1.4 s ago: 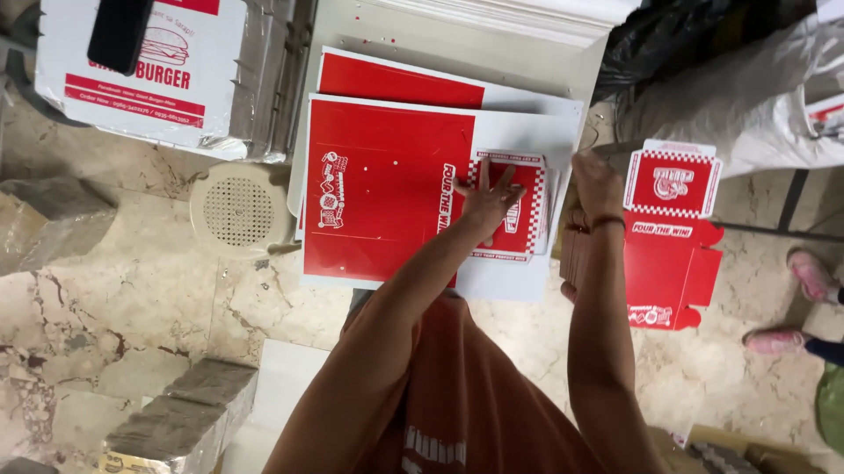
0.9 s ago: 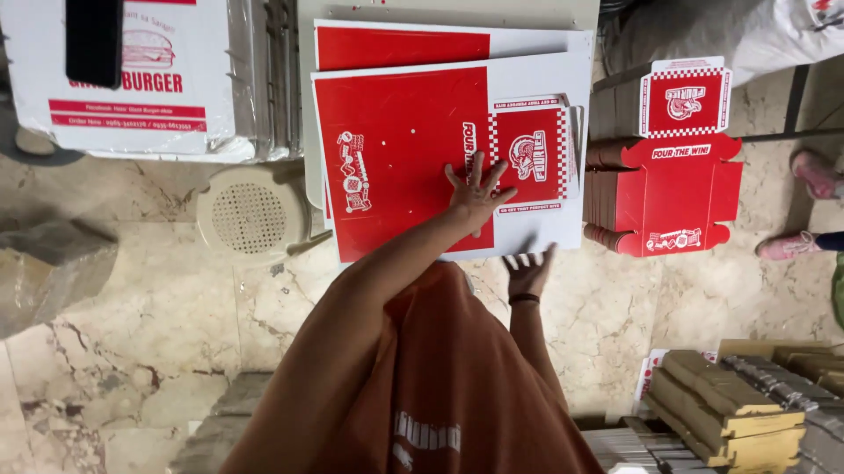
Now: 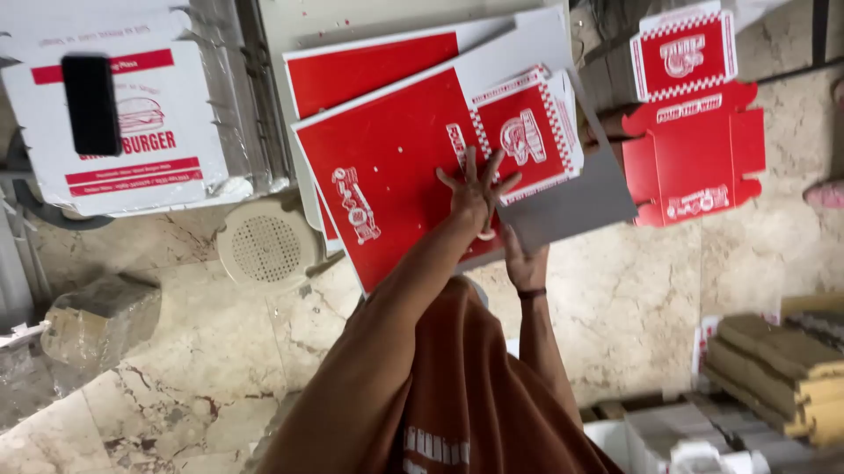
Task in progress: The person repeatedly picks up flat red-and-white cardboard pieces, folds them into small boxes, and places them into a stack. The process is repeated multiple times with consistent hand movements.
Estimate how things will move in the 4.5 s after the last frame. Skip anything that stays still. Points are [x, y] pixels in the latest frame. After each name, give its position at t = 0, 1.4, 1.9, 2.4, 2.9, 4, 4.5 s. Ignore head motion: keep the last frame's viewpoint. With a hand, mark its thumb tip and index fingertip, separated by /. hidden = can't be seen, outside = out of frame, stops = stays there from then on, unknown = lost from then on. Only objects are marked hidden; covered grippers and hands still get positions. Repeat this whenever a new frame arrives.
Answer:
bunch of red-and-white die-cut box blanks: [442, 165] [443, 154] [446, 166] [450, 159] [483, 221] [422, 191] [426, 161]
red-and-white cardboard offcut frames: [442, 165] [448, 158] [446, 166] [450, 159] [483, 221] [415, 192] [419, 163]
left hand: [484, 229]/[517, 176] [403, 233]/[449, 204] [381, 231]/[425, 179] [373, 150]/[359, 111] [417, 321]/[424, 314] [435, 284]/[428, 284] [396, 247]/[402, 250]
right hand: [505, 223]/[514, 209] [431, 252]/[440, 253] [386, 272]/[402, 264] [428, 257]/[427, 273] [549, 256]/[586, 254] [515, 127]/[524, 114] [575, 129]/[595, 115]

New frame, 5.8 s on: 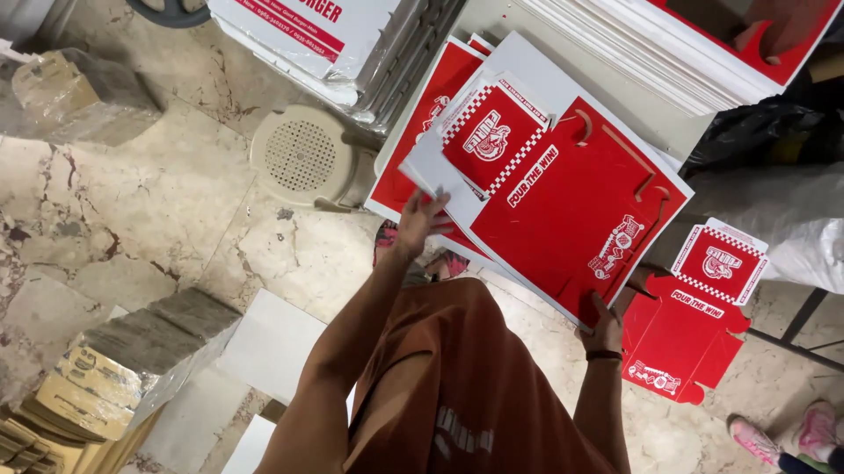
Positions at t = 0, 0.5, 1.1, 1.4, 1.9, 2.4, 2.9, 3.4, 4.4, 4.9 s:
bunch of red-and-white die-cut box blanks: [547, 187] [534, 198] [493, 205] [507, 196] [517, 204] [509, 199] [528, 197] [517, 195] [527, 198] [525, 199]
red-and-white cardboard offcut frames: [547, 187] [534, 198] [489, 203] [506, 196] [516, 204] [508, 199] [527, 197] [515, 193] [527, 198] [524, 199]
left hand: [448, 190]/[432, 188] [428, 206]/[424, 206] [367, 197]/[361, 188] [384, 182]/[375, 171] [395, 206]/[382, 174] [557, 302]/[586, 255] [573, 282]/[600, 252] [540, 277]/[585, 261] [550, 281]/[586, 258] [480, 255]/[525, 216]
right hand: [609, 293]/[614, 297] [578, 314]/[582, 316] [552, 294]/[550, 300] [556, 293]/[551, 299] [591, 315]/[563, 303] [577, 304]/[553, 297] [579, 296]/[551, 318] [564, 294]/[558, 310] [589, 290]/[577, 298] [516, 272]/[476, 271]

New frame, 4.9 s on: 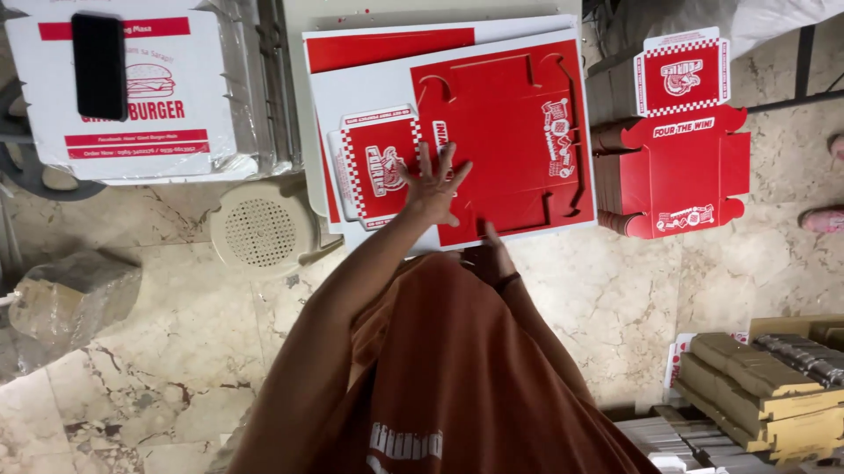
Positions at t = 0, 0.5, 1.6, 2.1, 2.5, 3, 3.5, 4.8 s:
red-and-white cardboard offcut frames: [459, 151] [456, 144] [459, 158] [463, 161] [471, 160] [461, 162] [449, 131] [456, 134]
left hand: [455, 225]/[470, 165] [453, 210]/[473, 155] [354, 126]/[341, 72] [353, 125]/[342, 66] [355, 208]/[321, 223] [344, 220]/[337, 224] [271, 122]/[276, 130] [242, 102]/[230, 82]
right hand: [493, 221]/[462, 240] [459, 213]/[449, 229] [579, 190]/[593, 197] [578, 195]/[586, 190] [578, 146]/[591, 148] [570, 139]/[587, 136] [617, 54]/[622, 61] [665, 35]/[672, 54]

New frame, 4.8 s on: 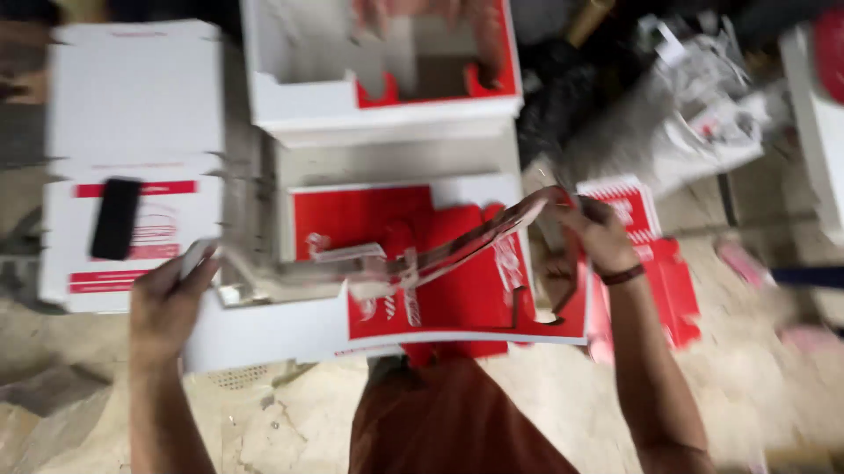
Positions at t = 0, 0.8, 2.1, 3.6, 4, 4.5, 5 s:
bunch of red-and-white die-cut box blanks: [435, 283] [435, 283] [435, 283] [436, 289] [443, 275] [403, 301] [496, 286]
red-and-white cardboard offcut frames: [393, 283] [368, 15] [376, 39] [374, 63] stops
left hand: [212, 265]/[205, 248] [265, 74]/[220, 29] [257, 59]/[242, 51] [345, 309]/[319, 301] [337, 298]/[330, 290] [296, 297]/[290, 271] [391, 237]/[381, 227]
right hand: [555, 207]/[563, 219] [509, 25]/outside [509, 56]/[523, 53] [520, 278]/[530, 274] [566, 294]/[569, 290] [538, 304]/[518, 306] [612, 326]/[611, 322]

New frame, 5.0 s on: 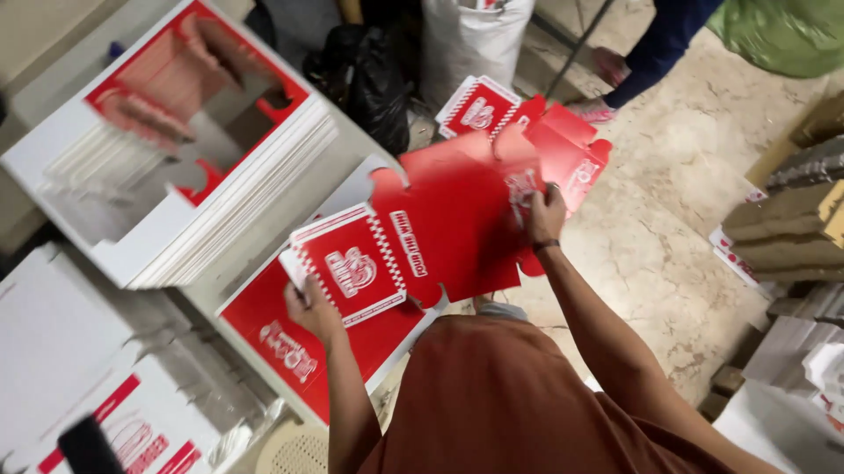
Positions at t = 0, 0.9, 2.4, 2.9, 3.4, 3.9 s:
bunch of red-and-white die-cut box blanks: [425, 237] [524, 146] [514, 143] stops
bunch of red-and-white printed cardboard sheets: [330, 336] [330, 336] [379, 275] [374, 272] [362, 279] [358, 282]
left hand: [314, 271]/[301, 270] [460, 116]/[437, 105] [340, 380]/[316, 383] [331, 401]/[306, 397] [326, 398]/[294, 388] [315, 401]/[302, 393]
right hand: [535, 191]/[534, 189] [578, 182]/[590, 200] [473, 233]/[484, 226] [466, 235]/[478, 225] [455, 231]/[474, 223] [435, 228]/[449, 219]

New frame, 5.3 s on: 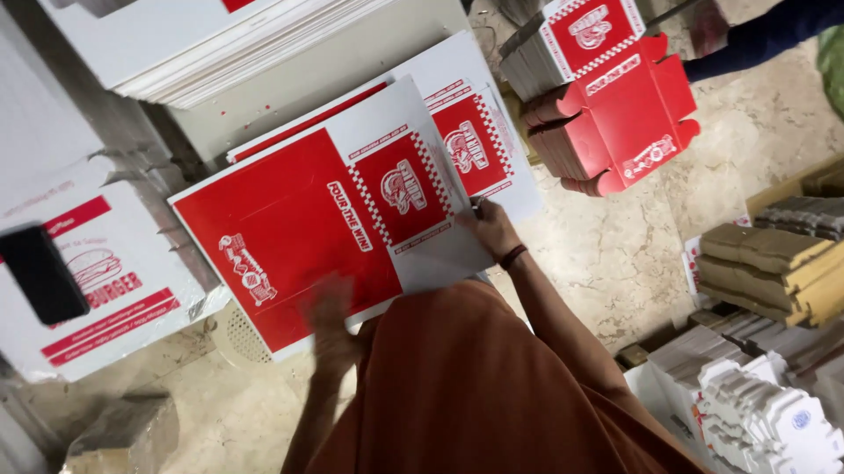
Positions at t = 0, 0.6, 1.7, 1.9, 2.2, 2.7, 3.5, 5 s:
bunch of red-and-white printed cardboard sheets: [330, 217] [315, 208] [191, 159] [173, 162] [189, 122] [173, 136] [166, 158] hidden
red-and-white die-cut cardboard sheet: [462, 138] [400, 213] [405, 178] [406, 178] [398, 186] [401, 187] [404, 184] [408, 196]
left hand: [377, 313]/[338, 279] [342, 256]/[344, 239] [149, 195]/[158, 209] [122, 185]/[121, 216] [121, 201]/[125, 188] [98, 205]/[104, 205] [94, 192]/[93, 207] unknown
right hand: [450, 218]/[454, 204] [433, 218]/[451, 167] [459, 161]/[506, 111] [461, 164]/[505, 111] [482, 138]/[516, 110] [504, 114]/[511, 121] [503, 125]/[519, 145] [521, 260]/[521, 258]

